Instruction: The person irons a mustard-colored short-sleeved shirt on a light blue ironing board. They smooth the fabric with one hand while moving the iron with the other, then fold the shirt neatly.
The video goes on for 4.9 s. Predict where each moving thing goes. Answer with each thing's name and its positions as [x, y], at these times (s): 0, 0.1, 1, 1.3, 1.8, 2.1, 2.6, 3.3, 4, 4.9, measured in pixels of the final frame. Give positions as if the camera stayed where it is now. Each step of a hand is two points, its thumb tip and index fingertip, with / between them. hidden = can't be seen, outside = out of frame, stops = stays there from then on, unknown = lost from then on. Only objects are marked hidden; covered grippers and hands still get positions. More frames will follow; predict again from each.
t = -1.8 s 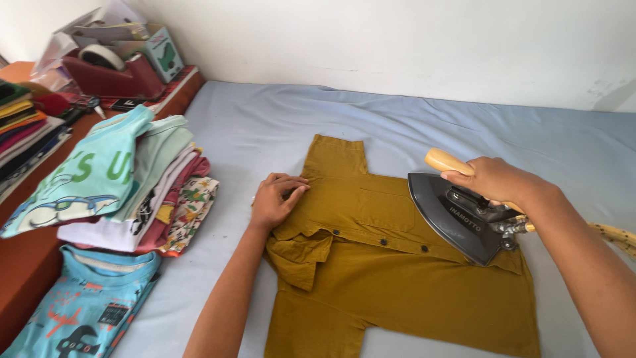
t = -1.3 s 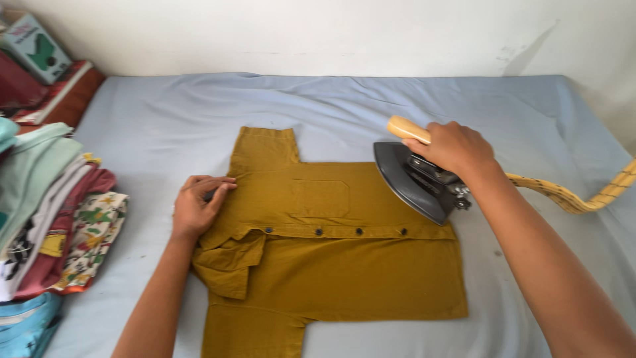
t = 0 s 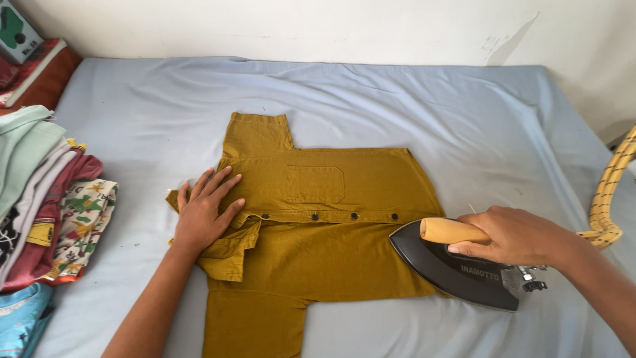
black iron with wooden handle: [462, 264] [457, 256] [369, 270] [337, 272] [297, 277] [345, 291] [463, 287] [332, 312] [344, 301] [397, 283]
left hand: [242, 202]/[238, 177] [241, 198]/[238, 175] [238, 198]/[234, 175] [237, 199]/[233, 177] [217, 192]/[218, 187] [213, 193]/[215, 190] [226, 306]/[200, 226] [222, 317]/[200, 239] [219, 312]/[197, 237] [218, 203]/[218, 182]
right hand: [451, 250]/[472, 241] [446, 245]/[465, 235] [348, 247]/[375, 231] [313, 249]/[343, 232] [257, 265]/[287, 241] [315, 275]/[349, 255] [454, 262]/[476, 250] [306, 301]/[331, 265] [314, 277]/[344, 248] [372, 264]/[397, 237]

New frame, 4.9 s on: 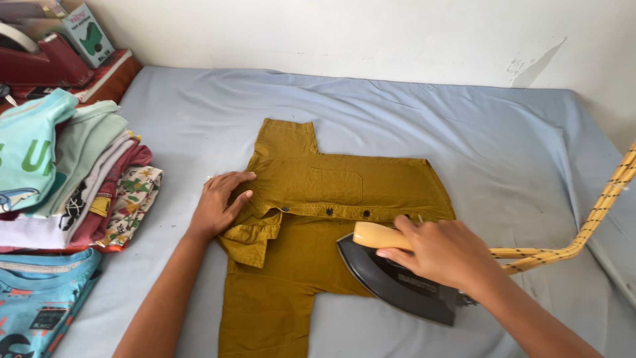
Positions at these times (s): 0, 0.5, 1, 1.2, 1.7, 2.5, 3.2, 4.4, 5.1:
black iron with wooden handle: [402, 273] [309, 254] [361, 279] [424, 282] [494, 250] [444, 213] [406, 188] [297, 169] [430, 190]
left hand: [249, 194]/[250, 176] [254, 202]/[252, 188] [243, 202]/[242, 197] [246, 202]/[246, 195] [281, 199]/[277, 179] [264, 192]/[267, 168] [255, 180]/[257, 168] [251, 170]/[230, 139] [263, 190]/[264, 171]
right hand: [381, 254]/[406, 234] [274, 226]/[304, 212] [339, 246]/[366, 234] [409, 242]/[436, 235] [497, 207]/[529, 224] [439, 184]/[466, 179] [396, 173]/[410, 158] [271, 142]/[291, 129] [422, 154]/[442, 153]

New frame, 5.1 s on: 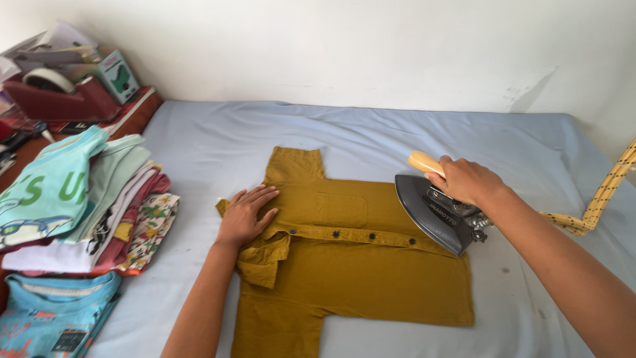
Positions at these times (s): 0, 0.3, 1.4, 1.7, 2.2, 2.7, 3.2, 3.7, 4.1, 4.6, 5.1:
black iron with wooden handle: [437, 209] [462, 248] [435, 301] [383, 293] [336, 298] [337, 322] [335, 276] [323, 288] [324, 287] [324, 285] [317, 290]
mustard short-sleeved shirt: [338, 244] [338, 244] [338, 244] [338, 244] [338, 244] [334, 247] [319, 205] [328, 219] [337, 219] [342, 219] [325, 222]
left hand: [275, 210]/[276, 191] [273, 212]/[274, 195] [254, 256]/[261, 229] [240, 234]/[244, 217] [228, 228]/[228, 212] [237, 233]/[254, 212] [219, 227]/[228, 206] [245, 232]/[242, 217] [262, 215]/[260, 213] [273, 167]/[274, 162] [234, 203]/[236, 184]
right hand: [428, 174]/[448, 173] [455, 212]/[473, 210] [426, 289]/[433, 265] [367, 264]/[391, 251] [308, 272]/[330, 254] [323, 309]/[338, 281] [335, 246]/[362, 241] [312, 263]/[334, 246] [305, 262]/[329, 244] [308, 257]/[334, 246] [301, 271]/[317, 246]

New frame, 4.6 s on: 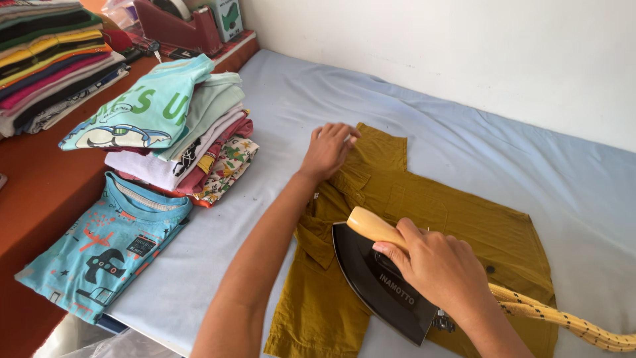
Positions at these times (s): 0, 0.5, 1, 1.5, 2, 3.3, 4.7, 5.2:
black iron with wooden handle: [388, 276] [380, 280] [370, 276] [368, 274] [367, 280] [371, 357] outside [421, 313]
mustard short-sleeved shirt: [417, 214] [407, 214] [408, 213] [407, 211] [414, 213] [405, 239] stops
left hand: [354, 140]/[356, 135] [310, 167]/[315, 149] [299, 203]/[274, 210] [296, 203]/[296, 211] [290, 225]/[283, 221] [313, 231]/[314, 206] [304, 222]/[300, 200] [330, 254]/[326, 221]
right hand: [379, 244]/[407, 240] [369, 255]/[389, 236] [355, 247]/[375, 231] [353, 243]/[379, 234] [350, 247]/[374, 235] [353, 349]/[372, 319] [348, 357]/[364, 322] [423, 275]/[461, 285]

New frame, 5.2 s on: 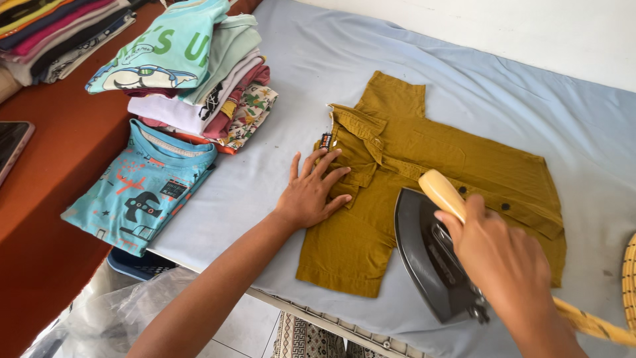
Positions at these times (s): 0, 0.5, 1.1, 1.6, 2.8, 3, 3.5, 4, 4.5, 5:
black iron with wooden handle: [437, 251] [418, 241] [590, 316] [585, 297] [582, 291] [580, 284] [570, 250] [555, 218] [552, 202] [522, 190]
left hand: [349, 199]/[346, 169] [359, 179]/[355, 151] [362, 182]/[360, 150] [470, 200]/[476, 186] [501, 218]/[518, 218] [459, 171]/[469, 142] [405, 167]/[411, 135] [405, 167]/[410, 136] [357, 144]/[359, 117] [356, 145]/[357, 120]
right hand: [442, 215]/[478, 225] [413, 202]/[441, 203] [615, 278]/outside [606, 274]/outside [593, 267]/[619, 224] [591, 253]/[618, 219] [579, 220]/[611, 209] [567, 186]/[591, 185] [559, 162]/[579, 173] [531, 153]/[548, 166]

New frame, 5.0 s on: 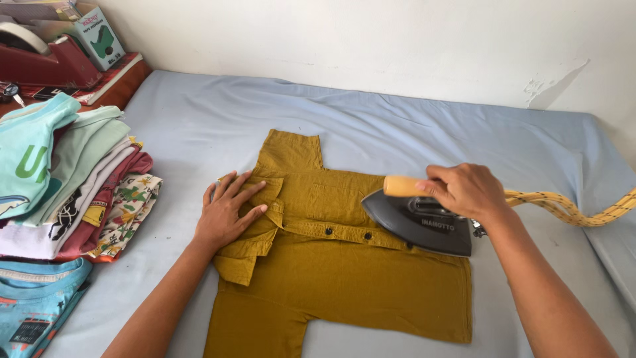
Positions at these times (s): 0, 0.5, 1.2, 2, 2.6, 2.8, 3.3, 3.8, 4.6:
black iron with wooden handle: [422, 217] [385, 204] [349, 199] [317, 184] [311, 167] [310, 162] [325, 181] [345, 204] [449, 208]
right hand: [417, 183]/[437, 189] [380, 161]/[387, 167] [339, 155]/[350, 163] [302, 135]/[320, 155] [299, 118]/[315, 134] [303, 112]/[318, 131] [314, 133]/[328, 148] [334, 162]/[349, 175] [462, 157]/[465, 177]

